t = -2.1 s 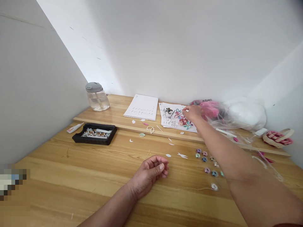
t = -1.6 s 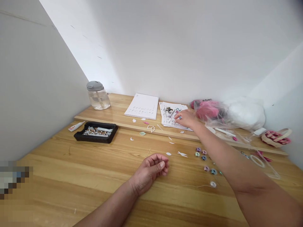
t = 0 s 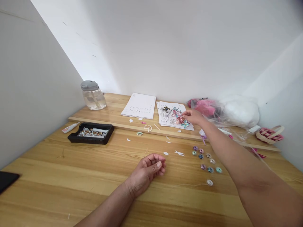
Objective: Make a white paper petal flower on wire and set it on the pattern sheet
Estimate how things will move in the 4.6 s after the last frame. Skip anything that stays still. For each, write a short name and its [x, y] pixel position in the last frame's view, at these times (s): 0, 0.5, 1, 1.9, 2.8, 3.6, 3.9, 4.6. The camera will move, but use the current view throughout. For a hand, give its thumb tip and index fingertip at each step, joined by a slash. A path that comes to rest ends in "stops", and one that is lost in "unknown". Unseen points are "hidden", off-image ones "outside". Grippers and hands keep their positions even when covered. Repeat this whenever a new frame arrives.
pink wire flower: [178, 114] [178, 114] [178, 114] [177, 114] [181, 112] [186, 110] [180, 121] [179, 122]
right hand: [183, 117]/[181, 117] [182, 120]/[181, 116] [183, 113]/[184, 113] [180, 112]/[184, 114] [186, 109]/[187, 109] [190, 107]/[190, 107] [186, 117]/[185, 117] [184, 120]/[183, 120]

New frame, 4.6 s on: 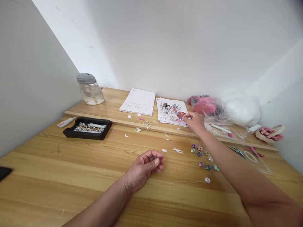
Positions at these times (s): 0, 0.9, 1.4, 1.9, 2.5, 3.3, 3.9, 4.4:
pale pink wire flower: [172, 118] [172, 118] [172, 118] [172, 118] [172, 118] [164, 114] [160, 115] [160, 115]

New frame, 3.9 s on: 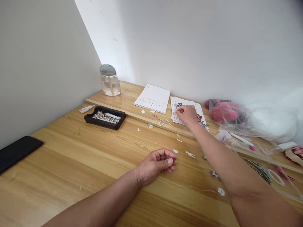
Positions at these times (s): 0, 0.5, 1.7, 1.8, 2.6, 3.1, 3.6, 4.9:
right hand: [178, 111]/[177, 113] [180, 110]/[180, 112] [177, 115]/[177, 116] [183, 112]/[182, 113] [196, 111]/[196, 110] [200, 113]/[199, 113] [203, 118]/[200, 117] [202, 122]/[203, 122]

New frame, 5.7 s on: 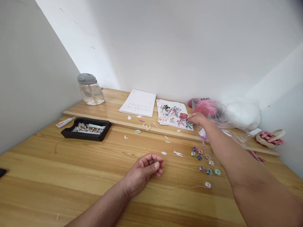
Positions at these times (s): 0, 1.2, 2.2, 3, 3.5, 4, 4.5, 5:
left hand: [160, 164]/[161, 162] [160, 164]/[161, 162] [160, 164]/[161, 161] [160, 164]/[161, 161] [160, 164]/[161, 161] [159, 164]/[161, 162] [160, 164]/[159, 169] [160, 163]/[160, 169]
right hand: [187, 122]/[187, 122] [189, 122]/[184, 122] [184, 122]/[186, 123] [176, 127]/[179, 130] [179, 125]/[181, 128] [188, 123]/[190, 127] [185, 162]/[188, 168] outside

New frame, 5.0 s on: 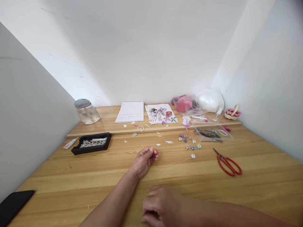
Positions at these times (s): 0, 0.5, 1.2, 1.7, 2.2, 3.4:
left hand: [154, 148]/[156, 153] [156, 150]/[156, 153] [150, 147]/[151, 156] [140, 142]/[140, 152] [139, 142]/[141, 151] [160, 117]/[158, 117]
right hand: [147, 222]/[152, 220] outside/[139, 225] [143, 205]/[145, 206] [145, 194]/[146, 196] stops

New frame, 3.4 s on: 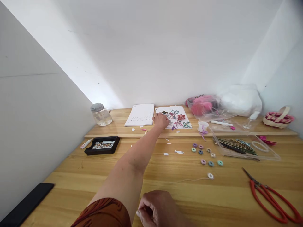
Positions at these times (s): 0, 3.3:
left hand: [170, 121]/[168, 122] [166, 112]/[164, 110]

